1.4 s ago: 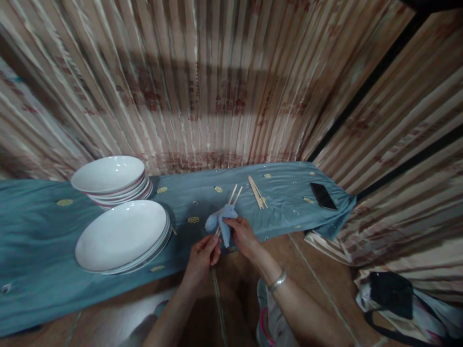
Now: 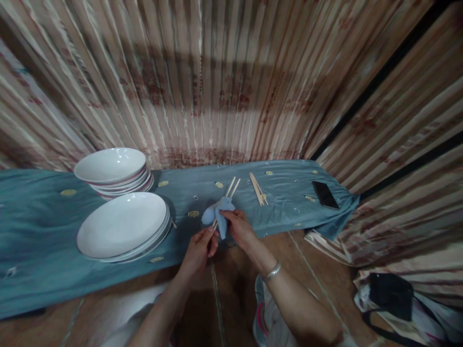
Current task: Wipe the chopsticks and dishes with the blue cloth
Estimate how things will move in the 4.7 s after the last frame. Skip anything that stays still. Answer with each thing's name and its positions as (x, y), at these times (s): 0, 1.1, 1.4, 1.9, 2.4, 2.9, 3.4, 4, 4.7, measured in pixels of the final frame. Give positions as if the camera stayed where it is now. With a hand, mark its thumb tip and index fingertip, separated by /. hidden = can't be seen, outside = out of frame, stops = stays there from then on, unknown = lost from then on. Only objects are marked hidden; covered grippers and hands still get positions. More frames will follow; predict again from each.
blue cloth: (219, 213) (237, 202) (220, 214) (222, 218) (215, 249) (219, 252) (219, 259) (219, 245) (222, 258)
pair of wooden chopsticks: (226, 202) (232, 214) (227, 204) (227, 205) (212, 233) (217, 236) (210, 229) (216, 233) (207, 227)
left hand: (216, 225)/(218, 237) (225, 232)/(226, 242) (220, 228)/(222, 237) (204, 219)/(206, 223) (210, 218)/(214, 217) (218, 218)/(221, 216) (209, 212)/(209, 212) (220, 218)/(219, 220) (204, 210)/(205, 212)
right hand: (220, 211)/(221, 216) (240, 199)/(240, 201) (223, 211)/(224, 215) (224, 214)/(223, 215) (214, 245)/(212, 246) (219, 245)/(218, 247) (217, 253)/(216, 256) (218, 238)/(217, 241) (219, 255)/(217, 258)

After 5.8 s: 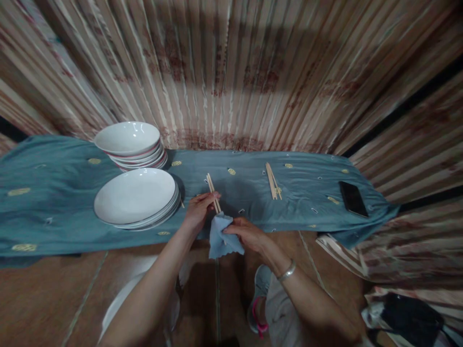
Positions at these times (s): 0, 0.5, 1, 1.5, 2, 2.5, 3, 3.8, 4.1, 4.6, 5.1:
blue cloth: (224, 237) (226, 225) (225, 225) (238, 239) (257, 224) (274, 226) (284, 227) (290, 208) (285, 207) (284, 208) (281, 214)
pair of wooden chopsticks: (218, 207) (221, 207) (219, 201) (214, 195) (229, 201) (247, 202) (266, 187) (285, 178) (280, 179) stops
left hand: (220, 193)/(219, 196) (223, 196)/(224, 196) (222, 196)/(223, 196) (216, 189)/(215, 191) (232, 194)/(229, 195) (251, 196)/(248, 196) (273, 185)/(268, 186) (274, 195)/(272, 181) (274, 199)/(275, 185) (275, 199)/(276, 187) (238, 207)/(238, 194)
right hand: (221, 232)/(221, 234) (224, 218)/(224, 220) (224, 218)/(223, 220) (236, 236)/(233, 237) (258, 217)/(248, 206) (266, 211)/(264, 223) (273, 208)/(269, 208) (290, 191)/(288, 194) (287, 188)/(286, 191) (282, 187)/(282, 191) (280, 190)/(277, 191)

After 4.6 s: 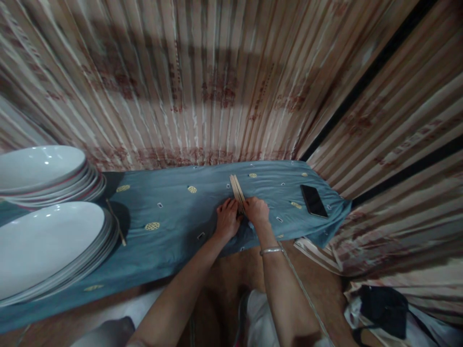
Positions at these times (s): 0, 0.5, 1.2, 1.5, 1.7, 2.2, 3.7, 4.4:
blue cloth: (250, 224) (244, 234) (217, 242) (209, 242) (206, 229) (199, 226) (184, 223) (207, 208)
single wooden chopstick: (116, 223) (116, 223) (113, 235) (138, 221) (150, 222) (156, 220) (185, 218) (187, 231)
left hand: (239, 216)/(240, 202) (197, 234)/(197, 217) (152, 237)/(152, 227) (161, 243)/(168, 233) (162, 246)/(175, 234) (161, 239)/(163, 232) (175, 243)/(177, 245) (182, 241)/(186, 244)
right hand: (246, 201)/(247, 205) (240, 207)/(239, 207) (208, 223)/(206, 223) (203, 220)/(201, 223) (210, 209)/(204, 215) (203, 216)/(203, 223) (186, 219)/(190, 221) (211, 206)/(216, 210)

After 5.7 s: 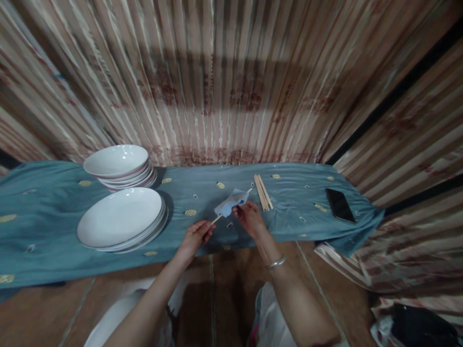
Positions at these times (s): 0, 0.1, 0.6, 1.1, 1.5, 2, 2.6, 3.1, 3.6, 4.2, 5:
blue cloth: (231, 202) (220, 210) (220, 210) (231, 204) (238, 200) (218, 213) (237, 201) (235, 201) (215, 215) (218, 239) (222, 264)
single wooden chopstick: (229, 208) (229, 203) (230, 204) (225, 213) (225, 213) (230, 203) (227, 212) (225, 212) (230, 200) (209, 215) (204, 224)
left hand: (214, 223)/(215, 228) (214, 222)/(213, 228) (215, 225)/(211, 227) (211, 224)/(209, 229) (213, 223)/(212, 229) (213, 223)/(210, 226) (215, 225)/(211, 226) (214, 222)/(212, 228) (215, 225)/(213, 229) (208, 215)/(208, 215) (206, 218)/(206, 218)
right hand: (234, 202)/(237, 204) (226, 207)/(227, 208) (225, 207)/(227, 209) unknown

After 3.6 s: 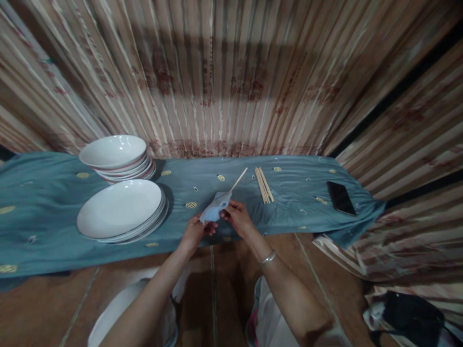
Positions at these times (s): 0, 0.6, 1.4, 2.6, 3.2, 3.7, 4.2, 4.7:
blue cloth: (216, 207) (219, 231) (223, 255) (232, 235) (241, 231) (261, 225) (268, 208) (266, 207)
single wooden chopstick: (230, 192) (210, 207) (205, 216) (224, 201) (234, 195) (237, 196) (261, 183) hidden
left hand: (216, 216)/(213, 221) (209, 207)/(209, 207) (206, 210)/(206, 210) (224, 206)/(222, 208) (241, 206)/(239, 205) (244, 204)/(241, 205) (263, 191)/(263, 190) (267, 188)/(264, 188)
right hand: (220, 203)/(221, 208) (215, 226)/(223, 229) (218, 246)/(224, 248) (228, 225)/(235, 230) (239, 221)/(243, 225) (262, 214)/(266, 221) (275, 199)/(275, 192) (271, 198)/(269, 190)

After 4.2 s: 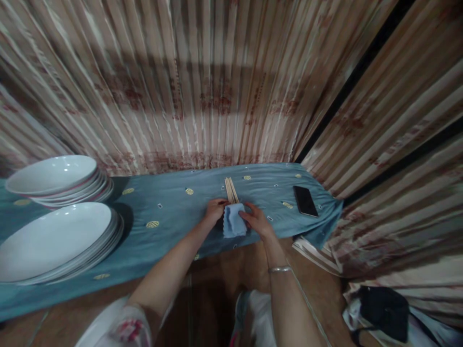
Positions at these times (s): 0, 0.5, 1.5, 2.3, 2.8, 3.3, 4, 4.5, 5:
blue cloth: (234, 221) (233, 219) (229, 219) (236, 214) (235, 218) (232, 229) (179, 244) (135, 249) (103, 269)
left hand: (230, 203)/(230, 203) (235, 199)/(233, 200) (231, 203)/(234, 202) (226, 206)/(229, 198) (229, 207)/(235, 199) (220, 223)/(219, 214) (130, 260)/(137, 241) (4, 261)/outside (31, 260)/(5, 247)
right hand: (238, 211)/(243, 203) (236, 210)/(238, 201) (229, 208)/(232, 199) (236, 205)/(237, 198) (234, 208)/(233, 202) (231, 218)/(230, 216) (181, 232)/(183, 226) (136, 236)/(143, 232) (100, 252)/(117, 225)

